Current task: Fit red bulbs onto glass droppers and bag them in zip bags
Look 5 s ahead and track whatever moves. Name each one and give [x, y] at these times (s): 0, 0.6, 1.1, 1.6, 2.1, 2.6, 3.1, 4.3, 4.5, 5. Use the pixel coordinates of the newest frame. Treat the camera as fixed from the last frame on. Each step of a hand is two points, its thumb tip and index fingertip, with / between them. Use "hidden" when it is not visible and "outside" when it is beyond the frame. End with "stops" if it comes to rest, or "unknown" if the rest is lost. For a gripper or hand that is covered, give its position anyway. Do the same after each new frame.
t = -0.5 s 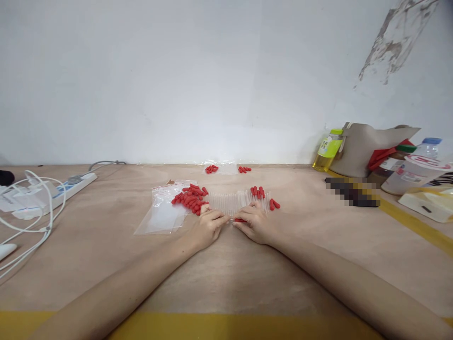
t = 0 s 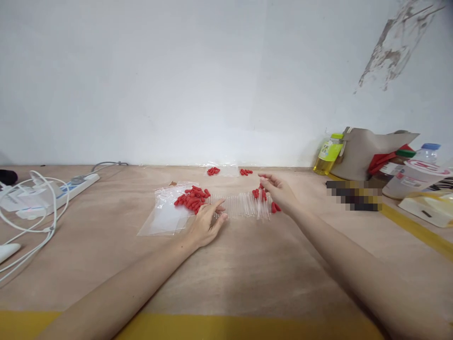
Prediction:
glass dropper with red bulb: [260, 187] [257, 197] [260, 202] [260, 202] [260, 202] hidden hidden hidden hidden hidden
red rubber bulb: [277, 208] [277, 208] [277, 208] [277, 208] [281, 203] [235, 206] [220, 213] [226, 220] [226, 221] [224, 224]
clear glass dropper tube: hidden hidden [271, 200] [273, 193] [281, 197] [240, 202] [238, 206] [235, 220] [235, 220] [234, 224]
left hand: [225, 216]/[226, 200] [225, 218]/[228, 207] [227, 219]/[229, 211] [227, 220]/[229, 213] [227, 220]/[229, 215] [231, 216]/[233, 210] [226, 216]/[224, 213] [227, 223]/[231, 221] [228, 223]/[230, 222] [229, 227]/[231, 225]
right hand: [259, 181]/[257, 179] [256, 187]/[258, 186] [268, 196]/[274, 206] [276, 181]/[275, 189] [278, 205]/[287, 208] [238, 208]/[241, 210] [237, 210]/[234, 208] [240, 218]/[237, 220] [240, 219]/[238, 222] [237, 224]/[236, 228]

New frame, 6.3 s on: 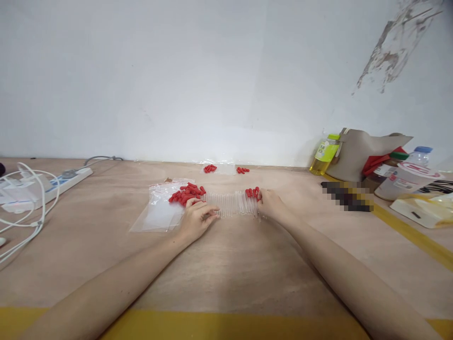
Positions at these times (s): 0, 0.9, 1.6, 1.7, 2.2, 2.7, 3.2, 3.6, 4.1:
red rubber bulb: hidden [281, 211] [280, 211] [279, 212] [239, 215] [234, 216] [237, 219] [237, 213] [238, 213]
clear glass dropper tube: hidden [272, 205] [275, 204] [276, 204] [237, 217] [228, 207] [218, 203] [223, 208] [226, 211]
left hand: [219, 215]/[219, 211] [219, 216]/[214, 218] [219, 217]/[215, 219] [219, 217]/[215, 220] [231, 221]/[232, 206] [227, 221]/[226, 201] [215, 208]/[218, 208] [209, 214]/[223, 207] [213, 215]/[226, 211]
right hand: [263, 202]/[259, 200] [271, 200]/[274, 206] [280, 211]/[277, 210] [279, 210]/[277, 208] [236, 207]/[234, 202] [233, 205]/[233, 196] [232, 221]/[231, 216] [240, 214]/[238, 214] [238, 215]/[234, 214]

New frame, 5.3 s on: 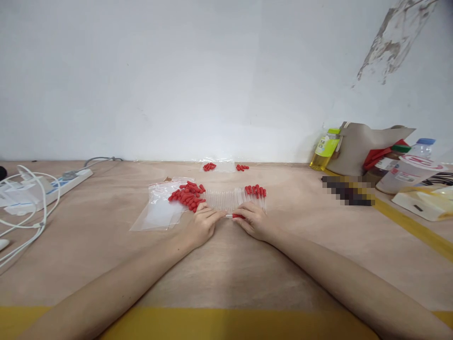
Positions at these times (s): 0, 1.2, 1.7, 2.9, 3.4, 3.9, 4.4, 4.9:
red rubber bulb: [237, 216] [257, 189] [261, 191] hidden hidden hidden hidden hidden
clear glass dropper tube: [227, 215] [260, 201] [263, 204] hidden hidden hidden hidden hidden
red rubber bulb: hidden hidden hidden hidden [202, 190] [212, 191] [216, 211] [220, 211]
clear glass dropper tube: hidden hidden hidden [271, 196] [273, 196] [274, 196] [266, 175] [231, 212]
left hand: [217, 216]/[229, 215] [228, 220]/[221, 224] [226, 219]/[224, 223] [201, 187]/[197, 187] [204, 188]/[199, 185] [213, 182]/[211, 186] [220, 213]/[215, 211] [220, 213]/[224, 211]
right hand: [235, 219]/[231, 217] [255, 183]/[255, 182] [267, 190]/[274, 188] [267, 189]/[266, 191] [269, 188]/[267, 191] [270, 187]/[271, 194] [266, 175]/[261, 173] [239, 218]/[231, 214]

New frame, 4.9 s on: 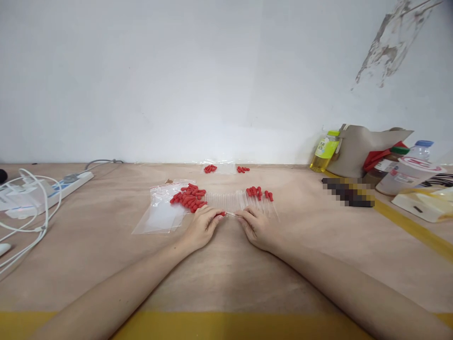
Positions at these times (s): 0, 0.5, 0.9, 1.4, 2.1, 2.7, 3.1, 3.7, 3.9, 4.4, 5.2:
red rubber bulb: [222, 213] [221, 217] [225, 225] [223, 225] [222, 225] [275, 183] [268, 191] stops
clear glass dropper tube: [233, 214] [232, 217] [235, 223] [233, 224] [232, 224] [278, 196] [271, 205] [270, 205] [269, 204] hidden hidden
left hand: [222, 216]/[226, 214] [224, 219]/[226, 219] [226, 226]/[229, 228] [227, 226]/[227, 227] [229, 227]/[229, 227] [215, 212]/[218, 210] [221, 219]/[215, 222] [221, 218]/[217, 220] [221, 218]/[218, 221] [222, 219]/[219, 222] [195, 199]/[196, 196]
right hand: [241, 221]/[233, 216] [242, 220]/[233, 216] [246, 220]/[234, 220] [242, 224]/[238, 227] [237, 225]/[235, 229] [275, 192]/[278, 186] [268, 200]/[273, 190] [266, 199]/[268, 199] [266, 201]/[267, 202] [264, 201]/[268, 206] [256, 196]/[251, 190]

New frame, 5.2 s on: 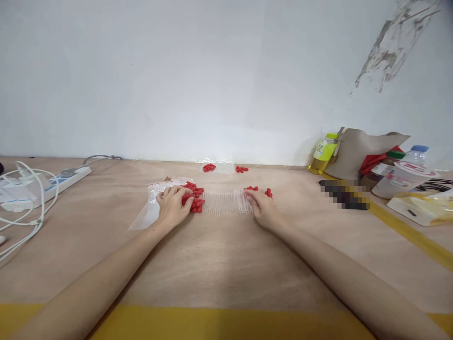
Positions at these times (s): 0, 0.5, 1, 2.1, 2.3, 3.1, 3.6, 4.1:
red rubber bulb: hidden hidden [202, 195] [221, 216] [222, 219] [223, 223] [238, 191] [263, 194]
clear glass dropper tube: [247, 201] [233, 212] [233, 212] [232, 214] [231, 218] [231, 223] [249, 198] [267, 204]
left hand: [192, 196]/[194, 194] [207, 197]/[205, 198] [207, 203]/[200, 201] [225, 219]/[227, 215] [225, 222]/[227, 220] [227, 226]/[227, 228] [222, 221]/[221, 202] [217, 217]/[218, 215]
right hand: [254, 195]/[249, 190] [242, 214]/[236, 214] [241, 215]/[236, 214] [240, 218]/[236, 217] [240, 218]/[235, 218] [235, 222]/[235, 228] [252, 199]/[253, 206] [265, 198]/[266, 195]

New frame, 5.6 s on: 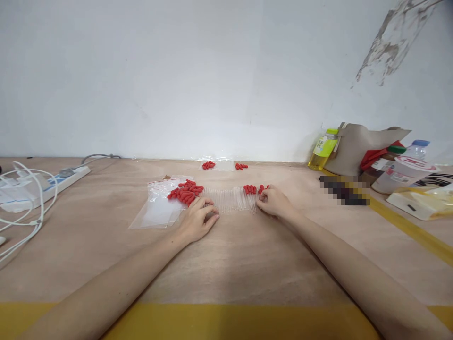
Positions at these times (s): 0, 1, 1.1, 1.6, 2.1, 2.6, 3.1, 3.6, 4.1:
red rubber bulb: hidden hidden hidden [189, 200] [198, 200] [209, 196] [216, 209] [218, 213] [221, 220]
clear glass dropper tube: hidden [254, 202] [254, 202] [229, 213] [226, 218] [228, 216] [231, 208] [229, 214] [230, 218]
left hand: [217, 215]/[218, 214] [217, 215]/[218, 215] [217, 216]/[218, 214] [196, 199]/[195, 197] [204, 201]/[204, 200] [207, 200]/[211, 199] [218, 212]/[219, 203] [221, 215]/[223, 215] [224, 223]/[225, 225]
right hand: [261, 201]/[263, 203] [259, 201]/[262, 204] [260, 199]/[262, 204] [243, 217]/[245, 218] [233, 221]/[236, 215] [235, 216]/[239, 217] [240, 210]/[234, 210] [238, 215]/[232, 216] [239, 216]/[235, 219]

